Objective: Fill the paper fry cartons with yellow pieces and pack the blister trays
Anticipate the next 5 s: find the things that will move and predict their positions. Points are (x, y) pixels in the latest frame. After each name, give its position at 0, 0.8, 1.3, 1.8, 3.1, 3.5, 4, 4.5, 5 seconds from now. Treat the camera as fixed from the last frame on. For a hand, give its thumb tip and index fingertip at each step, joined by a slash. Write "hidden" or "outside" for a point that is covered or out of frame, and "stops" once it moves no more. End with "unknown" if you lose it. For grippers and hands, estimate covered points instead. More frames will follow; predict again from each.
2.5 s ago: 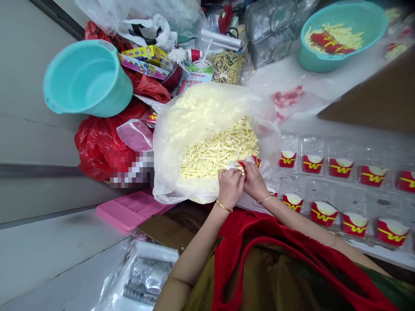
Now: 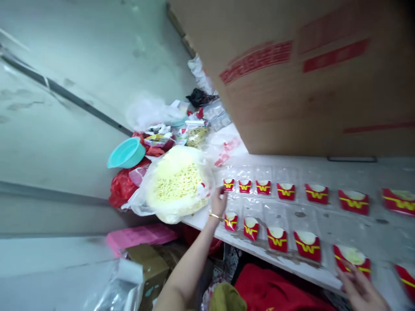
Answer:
red paper fry carton: (202, 187) (198, 187) (182, 195) (190, 198) (185, 192) (181, 191) (179, 191) (182, 191) (187, 189)
left hand: (227, 194)/(227, 189) (194, 188)/(195, 189) (180, 192)/(179, 195) (175, 195)/(175, 191) (181, 190)/(182, 187) (169, 185)/(173, 185) (176, 189)/(178, 187) (182, 192)/(186, 194) (183, 184)/(185, 183)
right hand: (322, 268)/(324, 257) (194, 212)/(198, 208) (186, 201)/(184, 187) (185, 203)/(193, 188) (183, 198)/(187, 185) (180, 196)/(183, 184) (178, 196)/(180, 185) (186, 196)/(184, 186) (186, 194)/(189, 182)

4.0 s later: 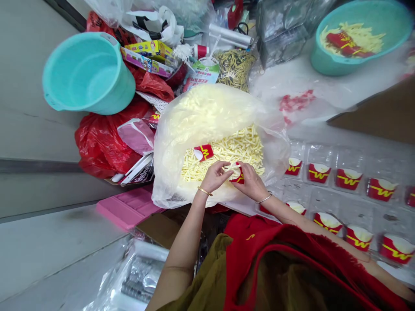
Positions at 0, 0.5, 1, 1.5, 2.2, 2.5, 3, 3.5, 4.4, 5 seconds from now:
red paper fry carton: (237, 174) (241, 173) (250, 171) (241, 172) (241, 172) (235, 173) (239, 175) (248, 177) (263, 174) (256, 176)
handful of yellow fry pieces: hidden hidden hidden (219, 168) (215, 162) (227, 167) hidden hidden hidden hidden
left hand: (233, 171)/(231, 166) (247, 179)/(250, 180) (225, 156)/(227, 154) (222, 162)/(218, 161) (217, 163)/(214, 161) (227, 166)/(225, 164) (238, 178)/(240, 181) (231, 163)/(228, 161) (239, 162)/(238, 163) (258, 183)/(261, 178)
right hand: (234, 181)/(236, 163) (244, 181)/(242, 166) (247, 178)/(253, 161) (237, 180)/(243, 162) (238, 181)/(242, 162) (232, 181)/(236, 163) (238, 183)/(238, 168) (245, 185)/(251, 167) (257, 181)/(267, 164) (253, 184)/(256, 168)

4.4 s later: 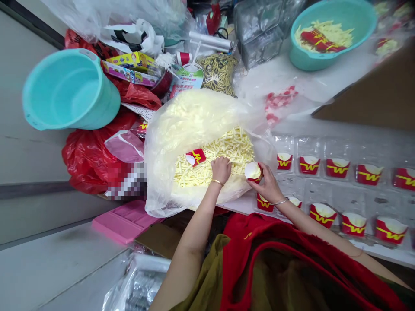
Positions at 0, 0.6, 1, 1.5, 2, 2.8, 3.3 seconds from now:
red paper fry carton: (254, 173) (248, 175) (260, 189) (314, 197) outside outside outside
handful of yellow fry pieces: hidden (250, 177) (258, 194) (313, 193) outside hidden hidden
left hand: (231, 163)/(230, 164) (250, 182)/(253, 176) (260, 197)/(263, 191) (318, 203)/(317, 193) outside outside outside
right hand: (250, 180)/(257, 163) (246, 183)/(247, 167) (256, 194)/(257, 177) (305, 201)/(317, 183) outside outside outside

